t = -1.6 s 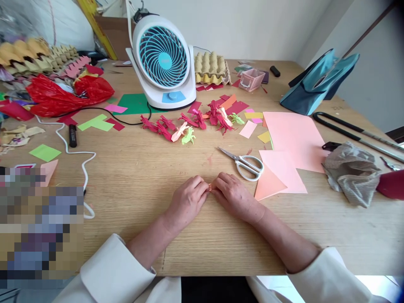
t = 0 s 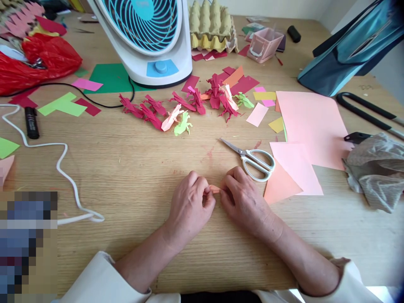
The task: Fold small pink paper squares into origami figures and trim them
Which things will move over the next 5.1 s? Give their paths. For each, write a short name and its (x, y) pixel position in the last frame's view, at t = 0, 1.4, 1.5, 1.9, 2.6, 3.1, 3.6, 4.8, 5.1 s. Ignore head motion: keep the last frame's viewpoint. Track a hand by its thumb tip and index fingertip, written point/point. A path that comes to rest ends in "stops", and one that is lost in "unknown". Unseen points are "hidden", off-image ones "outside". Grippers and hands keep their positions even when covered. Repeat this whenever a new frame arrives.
left hand: (206, 192)/(206, 196) (205, 193)/(212, 185) (204, 194)/(212, 186) (203, 193)/(213, 183) (201, 192)/(207, 187) (203, 192)/(208, 191) (206, 188)/(202, 174) (210, 191)/(205, 200) (208, 191)/(204, 202)
right hand: (224, 189)/(224, 194) (226, 189)/(220, 184) (225, 188)/(219, 184) (215, 189)/(216, 182) (229, 186)/(219, 183) (213, 191)/(213, 192) (212, 191)/(216, 194) (211, 197)/(215, 196) (212, 196)/(214, 194)

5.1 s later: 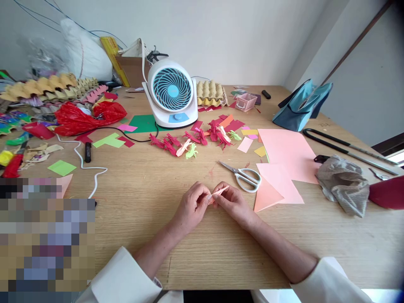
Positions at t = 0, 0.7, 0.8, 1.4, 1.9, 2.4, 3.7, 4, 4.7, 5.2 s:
small peach-pink folded origami paper: (217, 194) (215, 196) (215, 195) (209, 197) (209, 198) (209, 208) (206, 208) (206, 208) (207, 207) (211, 205)
left hand: (210, 194)/(208, 203) (209, 194)/(207, 201) (209, 193)/(206, 202) (208, 193)/(206, 199) (209, 197)/(207, 202) (203, 206)/(204, 211) (200, 209)/(200, 215) (199, 210)/(200, 215) (199, 217)/(205, 208) (200, 221)/(205, 209)
right hand: (213, 194)/(214, 197) (216, 191)/(219, 194) (216, 190)/(220, 193) (217, 199)/(210, 198) (215, 201)/(213, 203) (211, 209)/(212, 214) (210, 208)/(214, 213) (213, 207)/(214, 211) (213, 206)/(211, 209) (218, 201)/(213, 203)

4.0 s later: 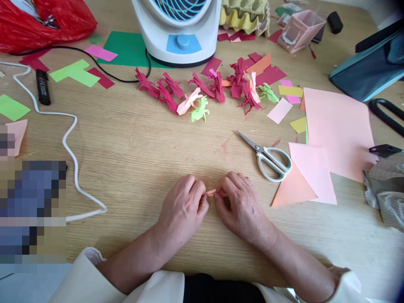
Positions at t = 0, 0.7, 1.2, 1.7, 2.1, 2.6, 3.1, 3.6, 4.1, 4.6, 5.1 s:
small peach-pink folded origami paper: (211, 193) (213, 193) (218, 192) (223, 196) (236, 188) (240, 185) (234, 182) (229, 173) (223, 180) stops
left hand: (202, 193)/(202, 200) (201, 203)/(210, 193) (202, 207)/(209, 193) (217, 196)/(214, 200) (233, 194)/(222, 201) (239, 194)/(222, 197) (235, 188)/(225, 191) (236, 186)/(225, 185) (233, 183)/(224, 182) (230, 179)/(221, 182) (235, 184)/(222, 188)
right hand: (220, 193)/(222, 199) (221, 192)/(218, 195) (229, 189)/(223, 191) (229, 197)/(228, 200) (240, 188)/(240, 184) (243, 190)/(241, 178) (240, 180)/(241, 172) (233, 183)/(232, 184) (224, 185)/(228, 191) (223, 190)/(227, 195) (220, 190)/(228, 197)

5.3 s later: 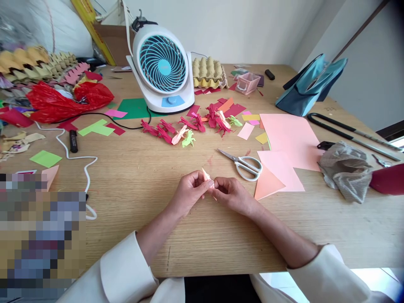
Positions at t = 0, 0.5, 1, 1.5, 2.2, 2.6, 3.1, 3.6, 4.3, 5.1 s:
small peach-pink folded origami paper: (208, 180) (205, 179) (206, 179) (209, 186) (213, 189) (213, 191) (212, 190) (213, 188) (208, 184) (201, 175)
left hand: (215, 181)/(208, 187) (211, 176)/(204, 184) (210, 177)/(205, 183) (215, 182)/(208, 179) (218, 189)/(213, 187) (219, 191)/(213, 193) (217, 189)/(211, 195) (216, 189)/(213, 192) (212, 182)/(209, 186) (206, 174)/(200, 177)
right hand: (208, 191)/(215, 197) (208, 191)/(217, 198) (207, 194)/(219, 199) (214, 179)/(219, 188) (213, 181)/(217, 186) (212, 184)/(216, 188) (212, 185)/(215, 188) (214, 183)/(217, 187) (215, 182)/(215, 184) (234, 167)/(232, 168)

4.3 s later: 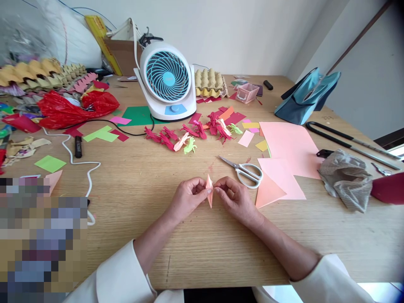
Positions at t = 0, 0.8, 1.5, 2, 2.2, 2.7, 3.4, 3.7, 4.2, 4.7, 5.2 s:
small peach-pink folded origami paper: (210, 191) (202, 182) (213, 197) (210, 197) (210, 200) (217, 197) stops
left hand: (214, 189)/(210, 193) (207, 181)/(202, 184) (214, 197)/(210, 198) (213, 197)/(209, 197) (213, 199)/(210, 201) (216, 200)/(215, 204) (207, 211)/(218, 199) stops
right hand: (217, 189)/(217, 191) (235, 174)/(233, 175) (217, 185)/(222, 188) (220, 190)/(219, 192) (222, 193)/(218, 194) (228, 193)/(225, 198) (223, 195)/(225, 197) (219, 195)/(225, 196) (227, 193)/(226, 196) (221, 195)/(226, 196) (221, 195)/(224, 198)

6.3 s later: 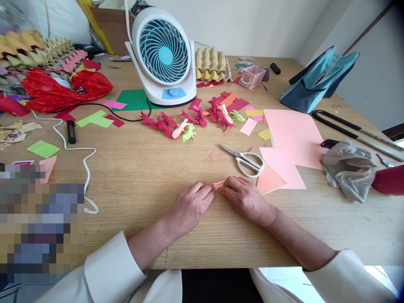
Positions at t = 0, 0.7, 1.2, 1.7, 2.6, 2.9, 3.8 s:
left hand: (209, 199)/(215, 193) (208, 200)/(218, 187) (206, 201)/(217, 189) (211, 200)/(220, 188) (214, 204)/(222, 195) (214, 204)/(221, 196) (212, 181)/(214, 181)
right hand: (225, 191)/(222, 195) (227, 194)/(221, 194) (229, 195)/(225, 197) (230, 196)/(232, 199) (227, 196)/(223, 198) (227, 196)/(222, 195) (229, 198)/(220, 194)

